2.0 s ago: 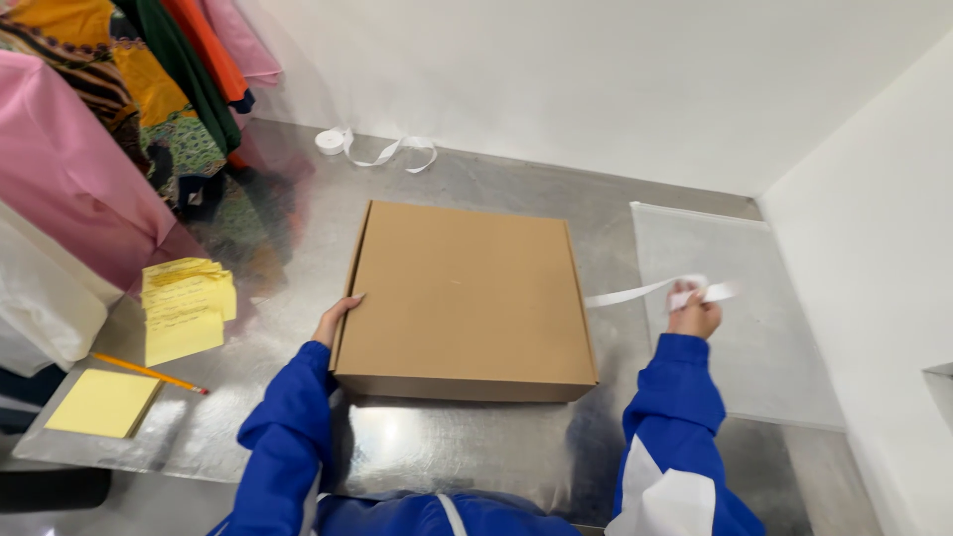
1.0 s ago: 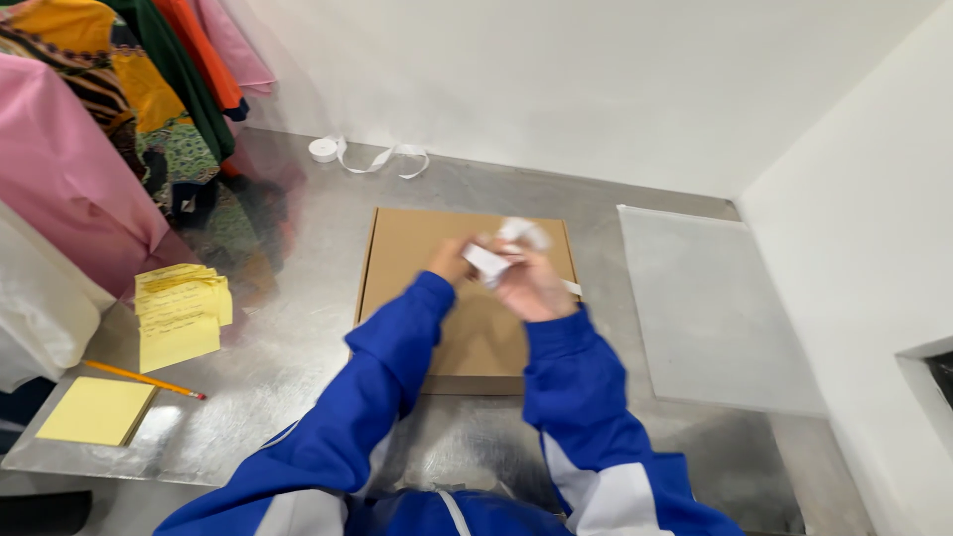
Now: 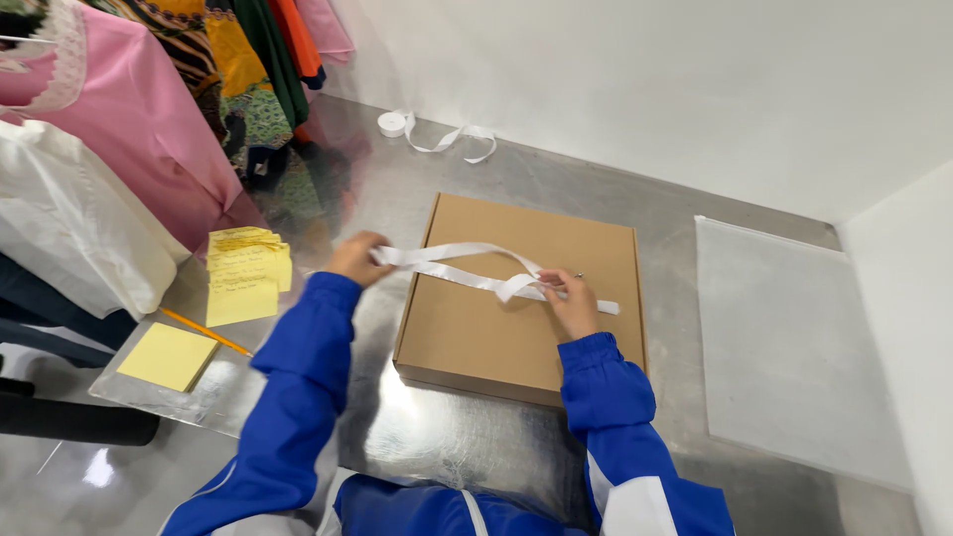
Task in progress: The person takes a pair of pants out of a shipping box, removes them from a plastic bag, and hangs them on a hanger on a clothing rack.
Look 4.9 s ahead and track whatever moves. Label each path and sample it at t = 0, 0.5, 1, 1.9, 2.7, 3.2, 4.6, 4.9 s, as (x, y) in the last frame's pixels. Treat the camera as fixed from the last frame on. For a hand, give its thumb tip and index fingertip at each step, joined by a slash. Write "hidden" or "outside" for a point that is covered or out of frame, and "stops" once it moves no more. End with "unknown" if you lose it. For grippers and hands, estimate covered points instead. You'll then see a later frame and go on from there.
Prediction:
white ribbon strip: (476, 275) (506, 290) (425, 202) (364, 150) (358, 138) stops
brown cardboard shipping box: (521, 301) (521, 301) (521, 301) (521, 301) (521, 301) (521, 301) (526, 270) (526, 280)
left hand: (392, 268)/(387, 245) (491, 294)/(488, 280) (412, 198)/(406, 189) (380, 159)/(382, 154) (395, 183)/(396, 187) (393, 238)/(393, 238) (399, 294)/(409, 314) (397, 289)/(414, 300)
right hand: (540, 291)/(536, 274) (521, 298)/(518, 281) (433, 190)/(435, 183) (449, 174)/(450, 168) (412, 174)/(407, 163) (592, 305)/(604, 299) (638, 345)/(622, 367) (634, 356)/(629, 357)

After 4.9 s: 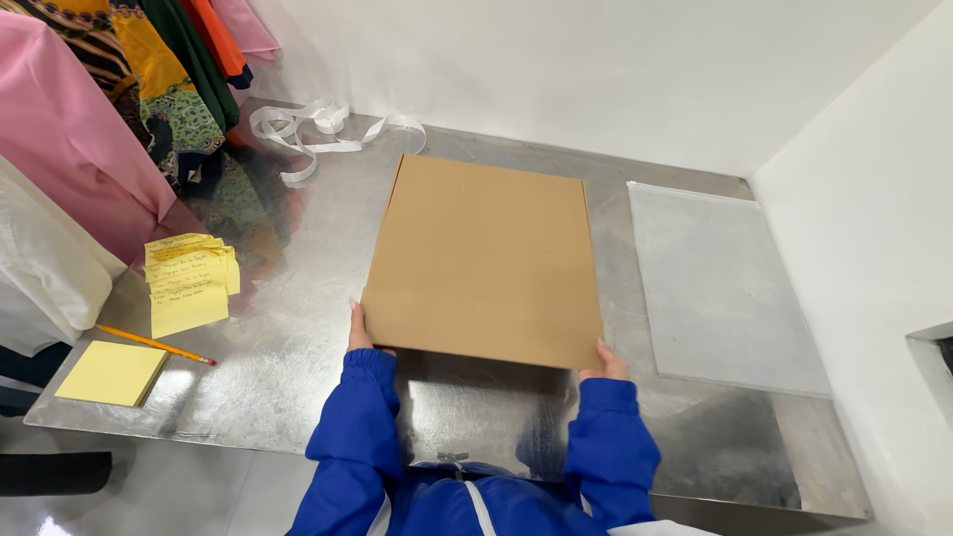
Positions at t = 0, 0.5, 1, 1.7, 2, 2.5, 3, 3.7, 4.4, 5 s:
brown cardboard shipping box: (485, 265) (497, 228) (506, 175) stops
navy pants with white stripes: hidden (491, 255) (491, 255) (491, 255) (491, 255) (497, 250) (490, 248) (493, 230) (489, 218) (486, 233)
left hand: (351, 289)/(372, 300) (341, 158)/(370, 176) (344, 23)/(388, 74) (402, 140)/(413, 148) (416, 253)/(420, 258) (435, 274)/(415, 268) (439, 293)/(407, 264) (446, 268)/(420, 238) (407, 231)/(416, 237) (369, 279)/(364, 270)
right hand: (599, 327)/(595, 329) (679, 223)/(678, 213) (697, 110)/(696, 112) (650, 193)/(640, 194) (594, 266)/(584, 288) (538, 287)/(560, 272) (552, 293)/(562, 283) (547, 270)/(557, 258) (608, 251)/(598, 230) (583, 260)/(582, 266)

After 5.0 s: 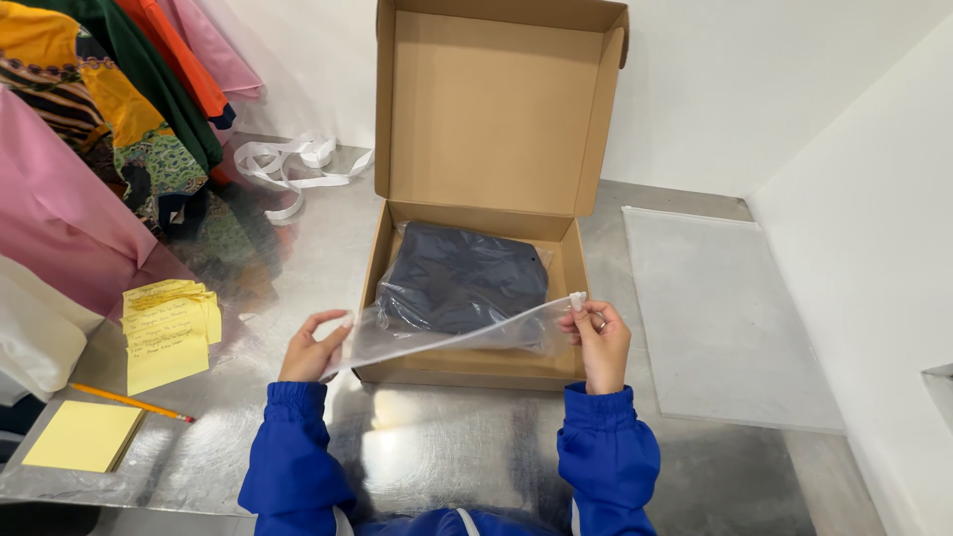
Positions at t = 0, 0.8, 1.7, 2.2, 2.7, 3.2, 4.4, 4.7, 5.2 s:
left hand: (347, 325)/(342, 314) (564, 311)/(562, 314) (486, 322)/(493, 310) (527, 349)/(534, 334) (514, 341)/(511, 340) (510, 352)/(510, 344) (531, 356)/(534, 340) (522, 355)/(514, 357) (411, 354)/(429, 324)
right hand: (578, 304)/(578, 309) (572, 312)/(563, 320) (607, 316)/(597, 320) (607, 322)/(600, 324) (601, 342)/(593, 345) (598, 339)/(590, 342) (601, 337)/(596, 341) (601, 341)/(597, 344) (485, 334)/(473, 329)

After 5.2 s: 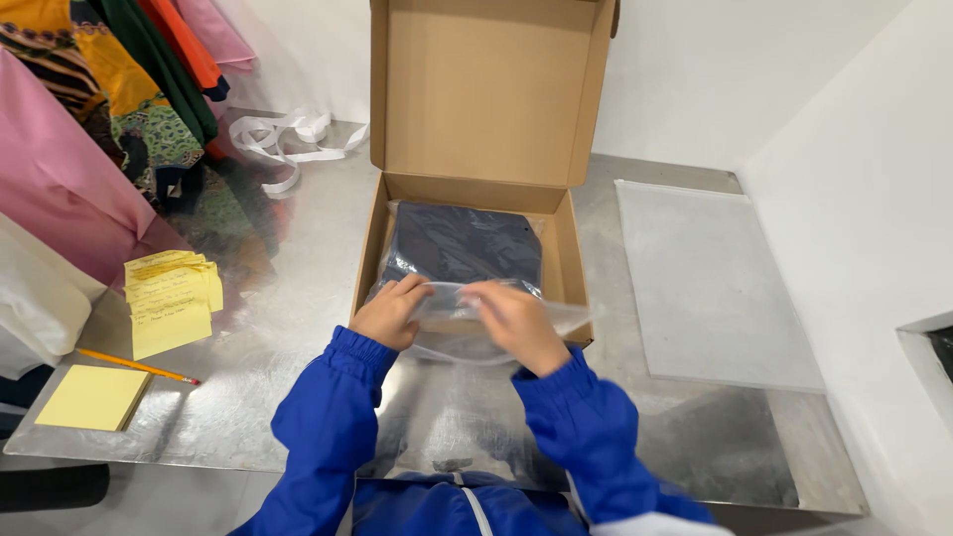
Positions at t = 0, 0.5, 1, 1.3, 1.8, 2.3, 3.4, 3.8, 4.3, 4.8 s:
clear plastic zip bag: (466, 283) (468, 261) (494, 255) (538, 228) (505, 230) (453, 209) (469, 231) stops
navy pants with white stripes: (466, 250) (467, 241) (455, 248) (507, 221) (620, 266) (728, 266) (336, 454) outside outside outside
left hand: (413, 323)/(430, 294) (415, 267)/(416, 259) (376, 224)/(358, 227) (408, 200)/(412, 212) (343, 165)/(345, 176) (358, 193)/(319, 177) (290, 506)/(247, 436) outside outside outside
right hand: (484, 299)/(473, 295) (453, 302)/(441, 259) (480, 243)/(477, 241) (552, 238)/(547, 234) (687, 273)/(697, 260) (725, 272)/(772, 253) (348, 410)/(360, 382) outside/(314, 501) outside outside

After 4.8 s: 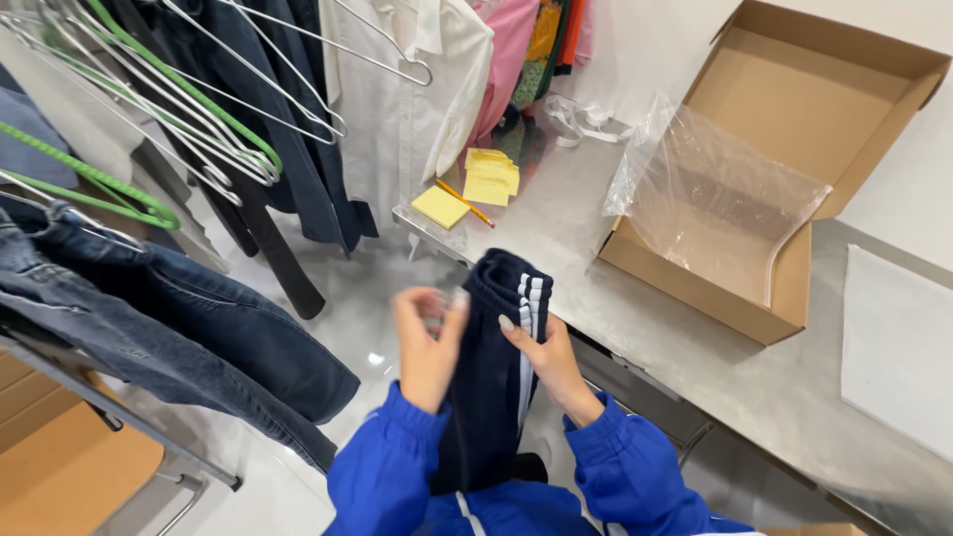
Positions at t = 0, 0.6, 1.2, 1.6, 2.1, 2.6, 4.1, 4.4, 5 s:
navy pants with white stripes: (488, 365) (448, 349) (383, 358) (306, 337) (265, 323) (272, 299) (524, 417) (555, 401) (582, 392)
green plastic hanger: (82, 182) (82, 182) (82, 182) (82, 182) outside outside (642, 339) (645, 348) (681, 319)
left hand: (468, 303)/(440, 295) (346, 308)/(338, 321) (275, 286)/(269, 290) (233, 258)/(231, 266) (214, 252)/(215, 272) (230, 252)/(230, 267) (522, 338)/(524, 332) (485, 301)/(495, 302) (473, 316)/(461, 311)
right hand: (505, 323)/(506, 323) (555, 271)/(552, 249) (472, 254)/(472, 272) (216, 250)/(208, 211) (155, 231)/(150, 220) (190, 157)/(199, 190) (666, 354)/(628, 362) (638, 371)/(631, 373) (668, 333)/(661, 340)

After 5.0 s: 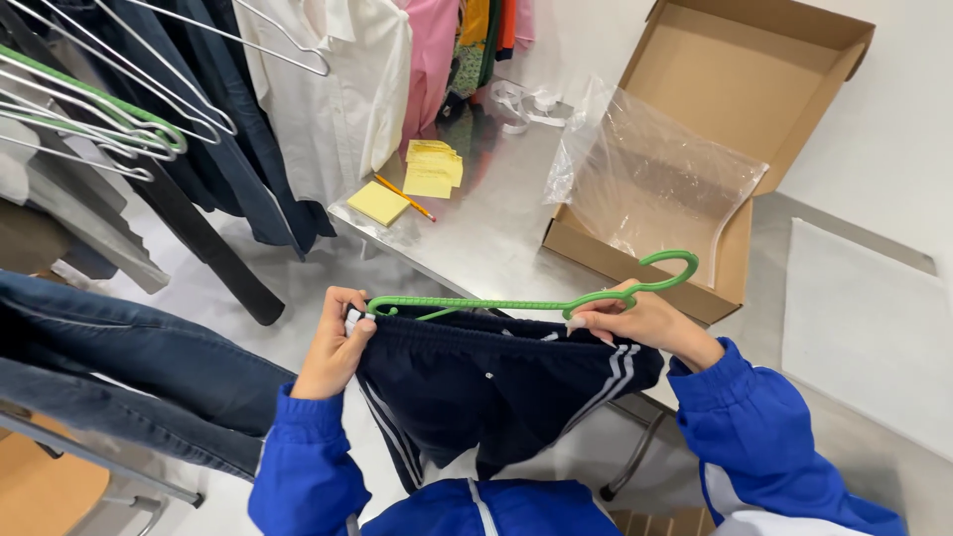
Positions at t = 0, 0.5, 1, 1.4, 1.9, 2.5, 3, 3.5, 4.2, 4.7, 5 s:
navy pants with white stripes: (488, 387) (458, 413) (441, 446) (453, 437) (455, 413) (399, 356) (225, 305) outside outside outside outside
green plastic hanger: (566, 308) (519, 337) (455, 363) (494, 365) (474, 334) (327, 235) (38, 199) outside outside outside hidden
left hand: (369, 316)/(361, 311) (353, 320)/(337, 320) (381, 364)/(365, 347) (384, 365)/(362, 350) (365, 336)/(345, 325) (250, 259)/(230, 247) (86, 236)/(33, 226) outside outside (22, 155)/outside (352, 183)/(343, 158)
right hand: (573, 321)/(569, 328) (542, 355)/(546, 373) (477, 365)/(489, 381) (511, 368)/(521, 381) (577, 381)/(592, 324) (459, 312)/(469, 292) (263, 289)/(268, 272) outside/(3, 162) outside (324, 129)/(320, 129) (566, 250)/(561, 242)

